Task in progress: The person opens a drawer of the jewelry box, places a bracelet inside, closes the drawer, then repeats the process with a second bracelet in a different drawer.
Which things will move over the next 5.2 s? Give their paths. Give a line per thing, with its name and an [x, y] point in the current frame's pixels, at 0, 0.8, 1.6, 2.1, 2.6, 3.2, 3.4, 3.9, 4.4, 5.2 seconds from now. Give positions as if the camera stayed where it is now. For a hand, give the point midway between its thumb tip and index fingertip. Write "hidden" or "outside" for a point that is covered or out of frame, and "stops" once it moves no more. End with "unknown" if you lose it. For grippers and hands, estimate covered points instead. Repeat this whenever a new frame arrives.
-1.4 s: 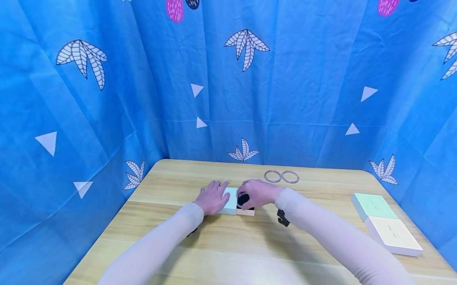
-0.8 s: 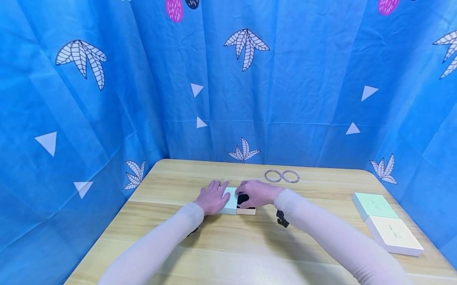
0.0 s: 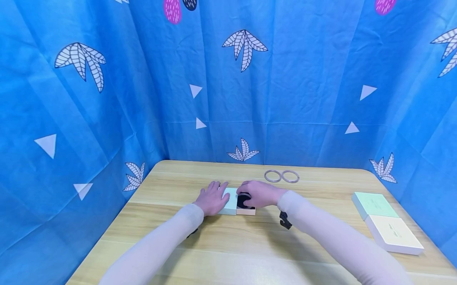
right hand: [237, 200] [245, 200] [249, 202] [247, 202] [245, 201] [241, 201] [240, 201] [239, 200] stops

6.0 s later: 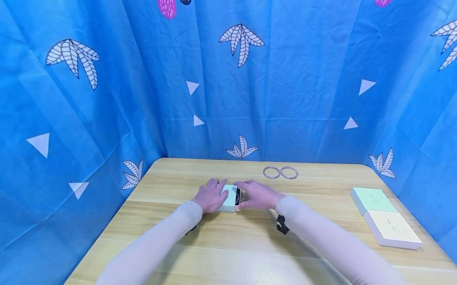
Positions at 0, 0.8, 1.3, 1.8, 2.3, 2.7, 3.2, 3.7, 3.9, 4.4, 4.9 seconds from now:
left hand: [224, 185] [224, 186] [224, 185] [225, 186] [224, 186] [224, 186] [224, 186] [225, 186] [226, 186] [222, 198] [220, 198]

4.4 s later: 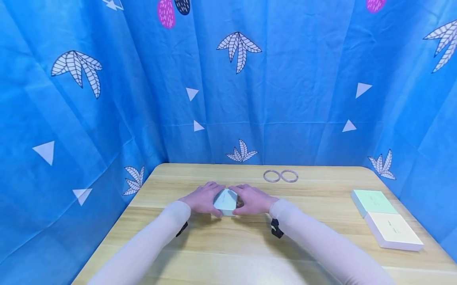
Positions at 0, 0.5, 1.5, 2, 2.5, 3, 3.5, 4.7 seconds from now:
light blue jewelry box with drawer: [226, 202] [226, 202] [205, 198] [202, 196] stops
left hand: [222, 202] [221, 201] [200, 197] [196, 196] [194, 194] [194, 194] [197, 194] [199, 181]
right hand: [227, 201] [226, 201] [206, 198] [202, 196] [201, 194] [201, 194] [201, 194] [238, 199]

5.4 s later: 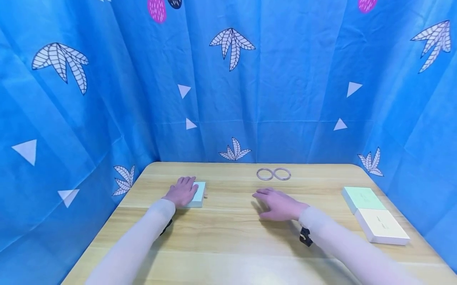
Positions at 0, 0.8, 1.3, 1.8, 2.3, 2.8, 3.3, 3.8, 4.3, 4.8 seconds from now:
cream jewelry box: [381, 226] [381, 226] [381, 226] [381, 226] [381, 226] [381, 226] [379, 225] [377, 223] [367, 222] [368, 221]
mint green jewelry box: [363, 199] [363, 199] [363, 199] [363, 199] [363, 199] [363, 199] [363, 199] [358, 196] [350, 192] [347, 190]
right hand: [253, 206] [281, 205] [306, 207] [326, 208] [342, 212] [352, 213] [355, 215] [351, 213] [343, 209] [353, 214]

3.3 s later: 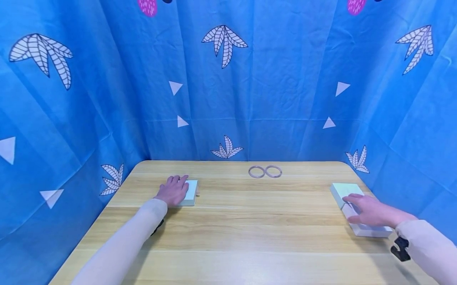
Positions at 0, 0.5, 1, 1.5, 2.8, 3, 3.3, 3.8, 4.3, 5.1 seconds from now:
cream jewelry box: [366, 219] [365, 218] [355, 217] [356, 217] [353, 213] [351, 212] [350, 210] [351, 211] [351, 211] [346, 208]
mint green jewelry box: [348, 195] [346, 193] [339, 188] stops
right hand: [343, 211] [340, 208] [332, 205] [341, 210] [347, 211] [344, 209] [341, 209] [345, 210] [344, 210] [339, 208]

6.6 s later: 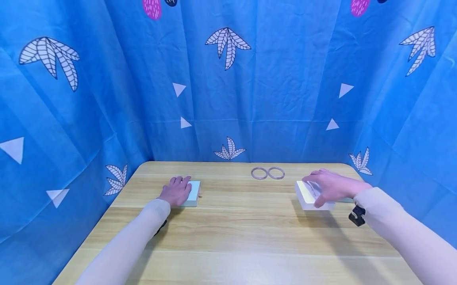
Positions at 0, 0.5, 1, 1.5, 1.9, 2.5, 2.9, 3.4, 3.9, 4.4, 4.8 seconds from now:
cream jewelry box: [314, 196] [301, 193] [291, 193] [279, 195] [269, 195] [260, 195] [253, 195] [246, 196] [240, 198] stops
right hand: [306, 194] [294, 192] [284, 192] [271, 194] [261, 194] [251, 195] [245, 195] [237, 196] [231, 198] stops

